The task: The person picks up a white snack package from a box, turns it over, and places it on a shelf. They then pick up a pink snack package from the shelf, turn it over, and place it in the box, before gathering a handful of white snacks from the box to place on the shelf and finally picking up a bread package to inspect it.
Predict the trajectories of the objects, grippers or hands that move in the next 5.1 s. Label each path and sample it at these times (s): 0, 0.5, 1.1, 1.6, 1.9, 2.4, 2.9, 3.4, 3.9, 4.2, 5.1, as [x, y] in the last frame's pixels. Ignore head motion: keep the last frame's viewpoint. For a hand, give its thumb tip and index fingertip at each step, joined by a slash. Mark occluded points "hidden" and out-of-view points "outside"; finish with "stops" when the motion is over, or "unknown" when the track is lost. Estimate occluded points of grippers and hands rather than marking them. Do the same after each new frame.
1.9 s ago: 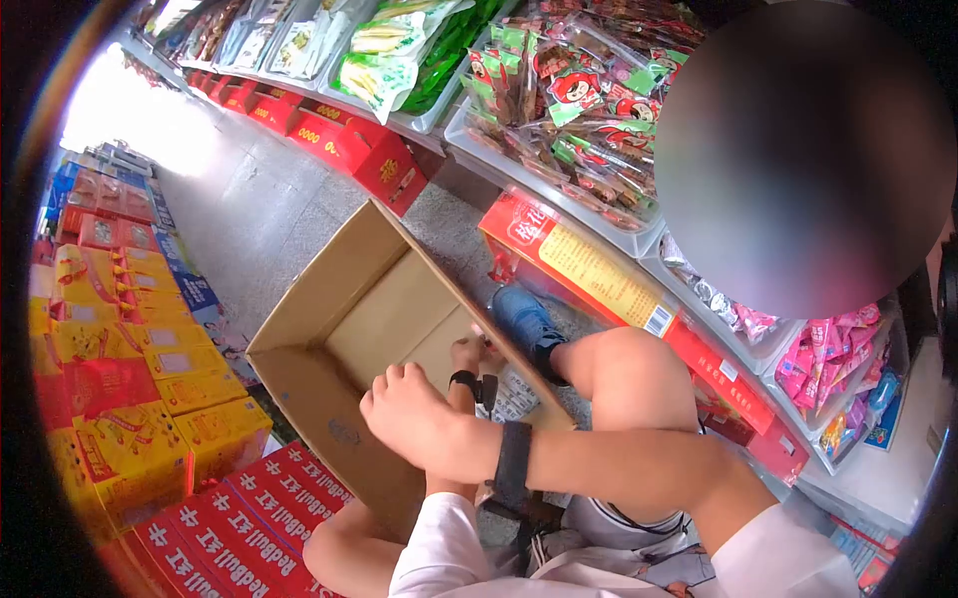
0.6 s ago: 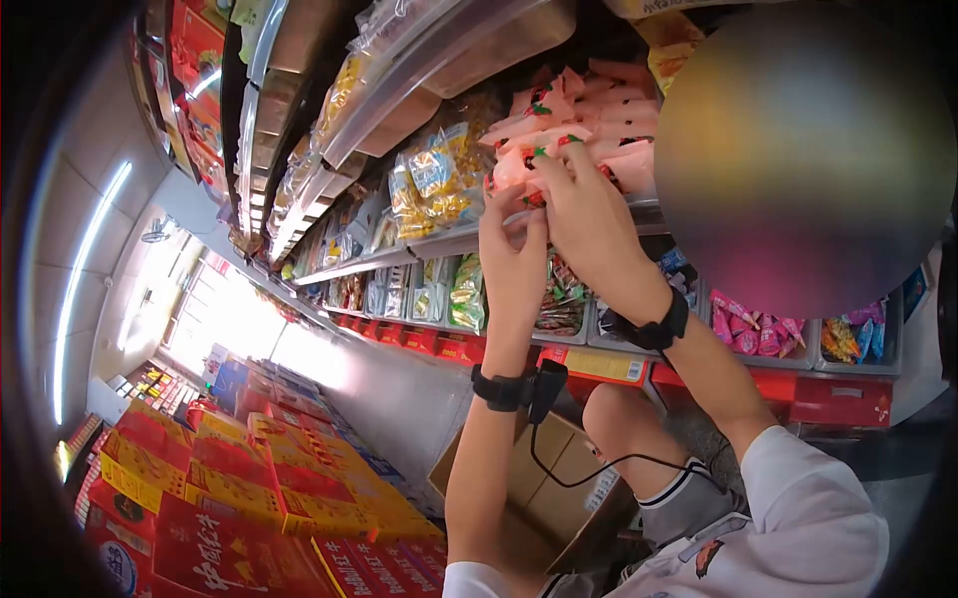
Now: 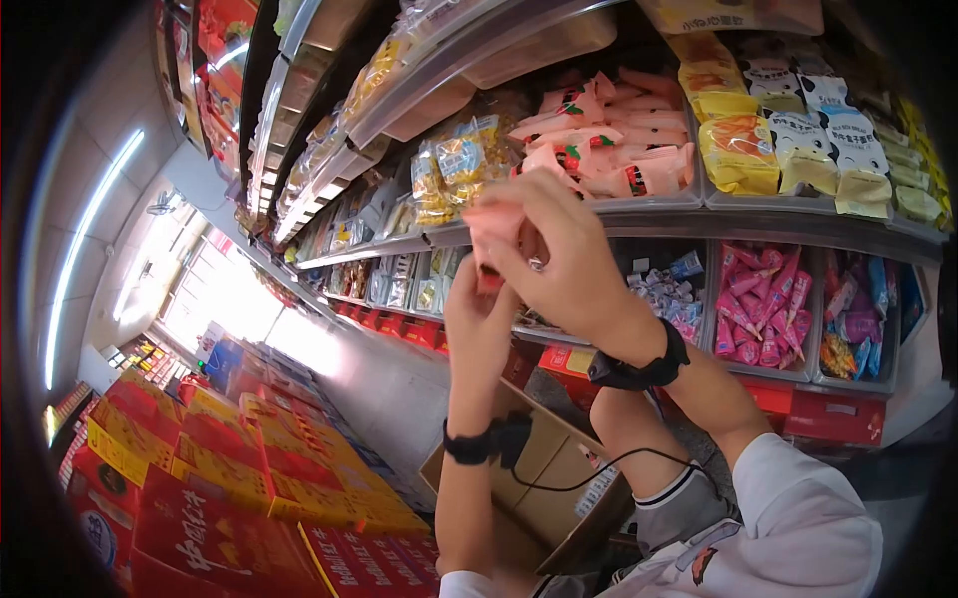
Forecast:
pink strawberry snack packet: [494, 239] [465, 450] [444, 447] [459, 446] [469, 453] [468, 454] [473, 454] [475, 452] [465, 459] stops
left hand: [518, 275]/[507, 248] [456, 459]/[465, 459] [425, 450]/[439, 447] [440, 453]/[456, 452] [459, 463]/[467, 457] [452, 460]/[461, 456] [463, 451]/[463, 451] [465, 448]/[465, 448] [456, 458]/[454, 456] [460, 459]/[456, 454] [458, 462]/[463, 469]
right hand: [496, 243]/[493, 205] [462, 436]/[472, 427] [449, 434]/[454, 436] [465, 429]/[467, 430] [472, 438]/[471, 438] [470, 442]/[475, 442] [476, 455]/[485, 457] [471, 452]/[478, 447] [464, 460]/[466, 452] stops

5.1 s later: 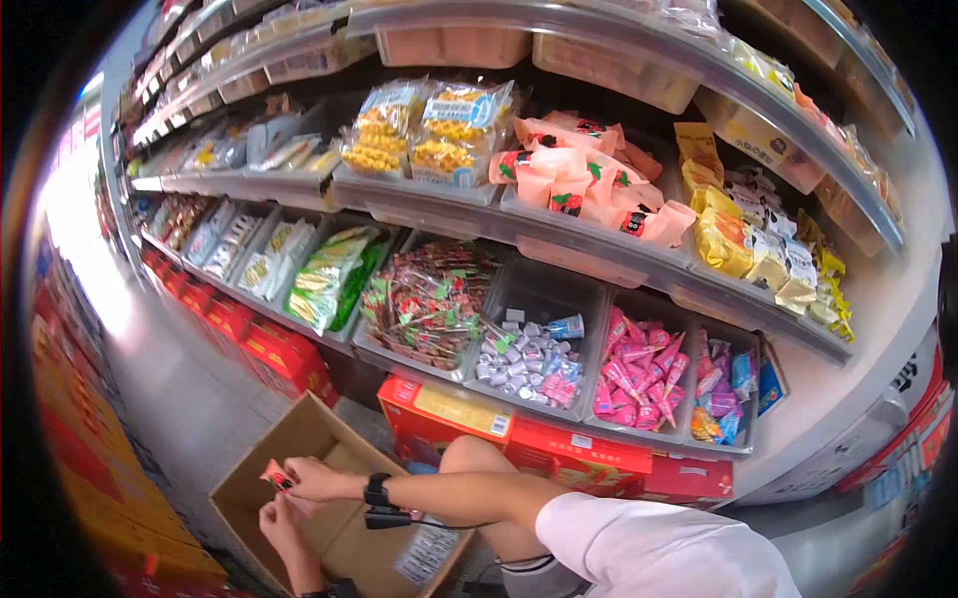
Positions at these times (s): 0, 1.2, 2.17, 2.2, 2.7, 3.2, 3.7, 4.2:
pink strawberry snack packet: [284, 483] [380, 514] [377, 518] [376, 522] [354, 508] [341, 404] [718, 135] [666, 177]
pink strawberry snack packet: hidden hidden hidden hidden hidden [369, 443] [602, 156] [598, 168]
left hand: [277, 494]/[282, 505] [357, 524]/[361, 517] [375, 541]/[382, 538] [373, 539]/[379, 537] [343, 511]/[351, 504] [365, 426]/[351, 407] [636, 169]/[626, 124] [613, 190]/[633, 160]
right hand: [286, 489]/[291, 477] [376, 517]/[382, 511] [379, 525]/[380, 510] [378, 528]/[381, 516] [352, 512]/[351, 512] [362, 411]/[349, 390] [713, 164]/[724, 131] [666, 198]/[677, 153]

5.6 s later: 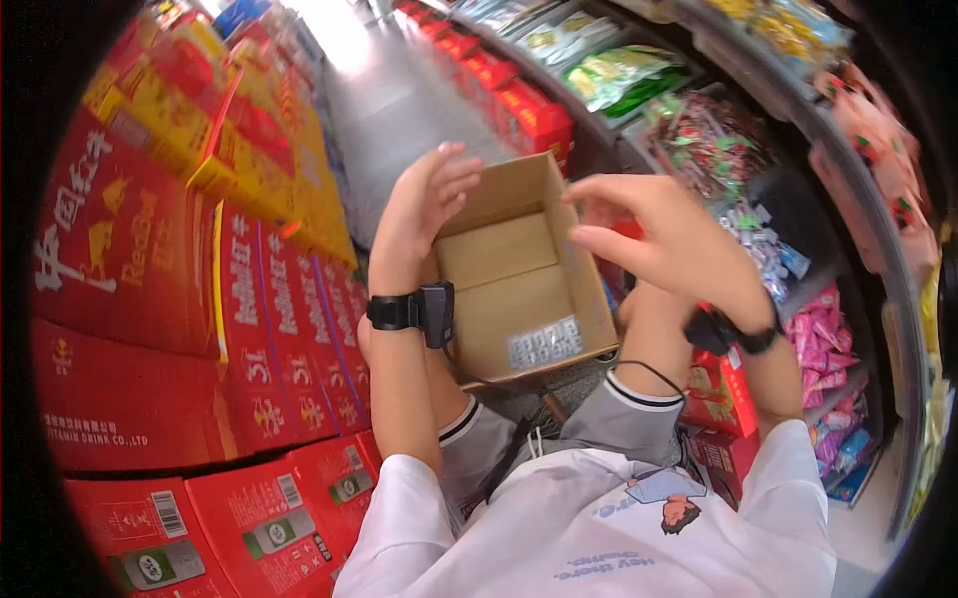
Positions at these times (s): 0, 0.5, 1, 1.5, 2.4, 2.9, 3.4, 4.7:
bunch of white snack packets: [558, 339] [558, 339] [554, 333] [529, 305] [527, 288] [535, 284] [536, 288] [547, 303]
bunch of white snack packets: [525, 350] [525, 350] [523, 342] [504, 314] [500, 297] [507, 293] [517, 294] [516, 316]
left hand: [444, 147]/[465, 151] [504, 295]/[502, 311] [536, 330]/[532, 336] [490, 326]/[501, 337] [459, 295]/[468, 301] [445, 265]/[450, 270] [526, 268]/[524, 269] [526, 311]/[531, 315]
right hand: [585, 235]/[578, 201] [540, 316]/[548, 313] [544, 350]/[571, 334] [530, 293]/[546, 296] [555, 300]/[553, 316] [550, 306]/[552, 316] [521, 275]/[525, 269] [543, 309]/[544, 294]

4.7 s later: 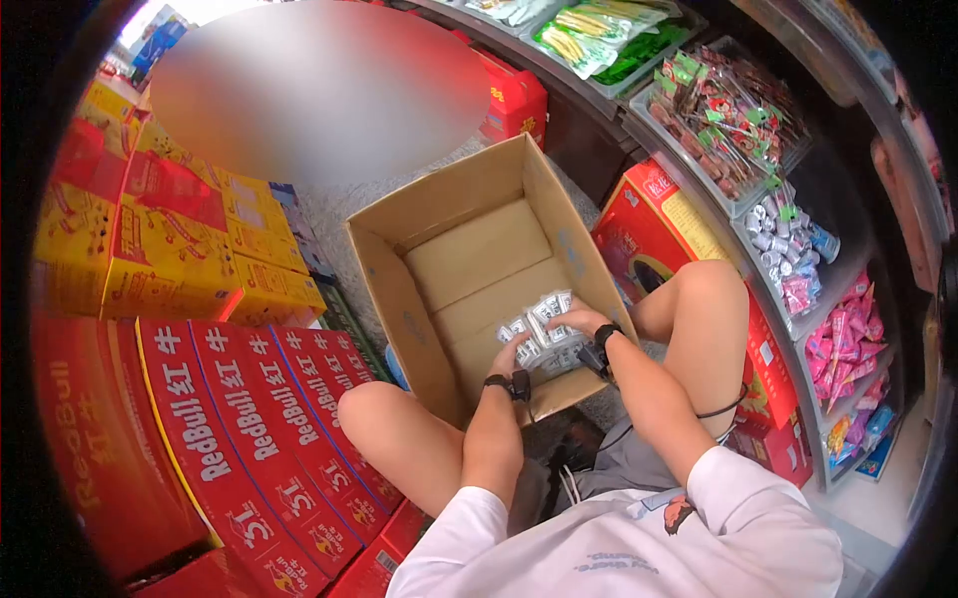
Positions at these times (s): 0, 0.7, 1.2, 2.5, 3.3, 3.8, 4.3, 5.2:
bunch of white snack packets: [551, 317] [554, 289] [559, 296] [562, 322] [550, 305] [777, 248] hidden hidden
bunch of white snack packets: [518, 336] [523, 313] [524, 313] [518, 346] [509, 330] [526, 323] [531, 330] [531, 330]
left hand: [528, 330]/[533, 330] [527, 310]/[536, 300] [528, 306]/[537, 299] [533, 348]/[535, 343] [525, 330]/[528, 330] [528, 306]/[535, 307] [537, 312]/[540, 310] [537, 304]/[542, 305]
right hand: [549, 326]/[545, 305] [547, 299]/[540, 280] [553, 308]/[547, 292] [560, 342]/[547, 308] [551, 315]/[541, 294] [754, 322]/[788, 169] unknown

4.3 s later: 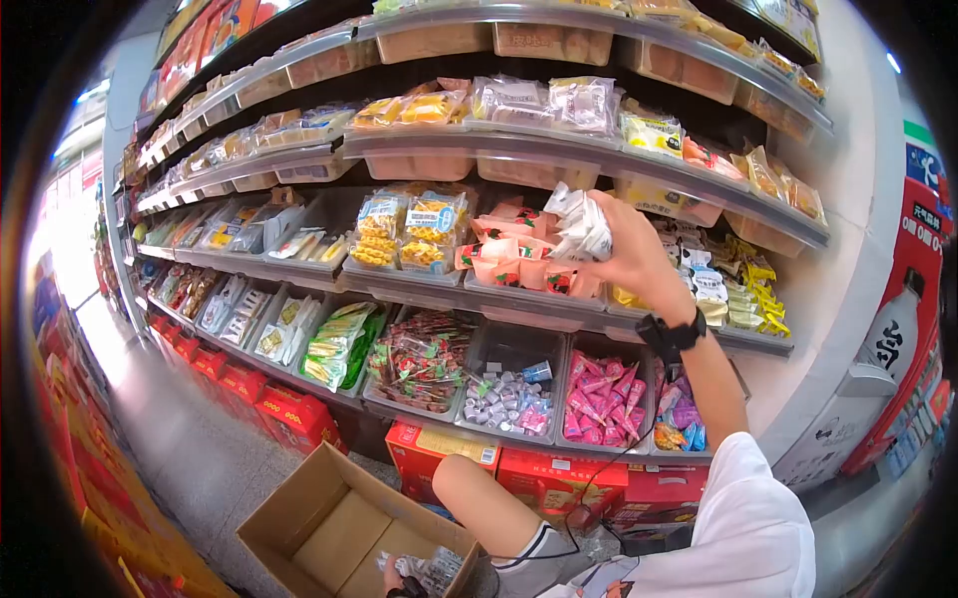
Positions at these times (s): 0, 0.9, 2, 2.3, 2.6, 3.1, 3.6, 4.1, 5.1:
bunch of white snack packets: [578, 226] [563, 233] [559, 234] hidden hidden hidden hidden hidden [570, 251]
right hand: [588, 261]/[590, 195] [570, 268]/[565, 218] [554, 257]/[546, 209] [538, 248]/[538, 238] [533, 243]/[536, 239] [514, 212]/[530, 200] [495, 233]/[495, 228] [522, 226]/[518, 221] [524, 219]/[522, 212]

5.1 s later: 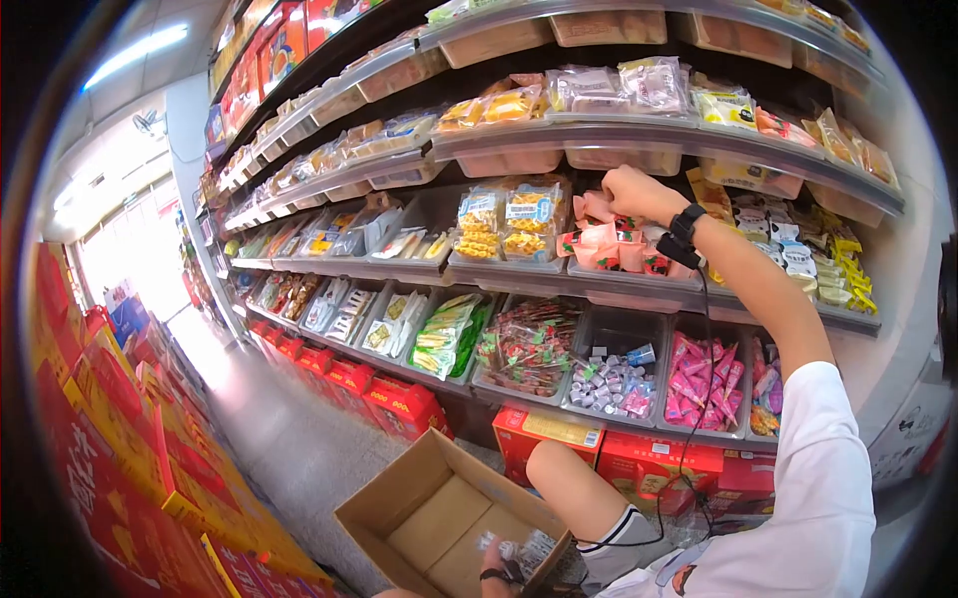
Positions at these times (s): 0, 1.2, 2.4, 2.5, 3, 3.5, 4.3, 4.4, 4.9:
bunch of white snack packets: [498, 547] [499, 543] [460, 462] [463, 462] [482, 466] [484, 481] [540, 450] [561, 405] [672, 203]
left hand: [499, 533]/[511, 534] [502, 532]/[508, 535] [493, 472]/[463, 448] [503, 481]/[476, 457] [518, 467]/[501, 443] [528, 478]/[494, 458] [567, 481]/[535, 435] [568, 477]/[531, 432] [553, 461]/[558, 443]
right hand: [617, 203]/[614, 197] [625, 223]/[626, 213] [485, 504]/[453, 429] [493, 502]/[451, 430] [532, 484]/[459, 453] [530, 483]/[459, 468] [569, 456]/[520, 439] [585, 417]/[540, 396] [693, 225]/[667, 181]

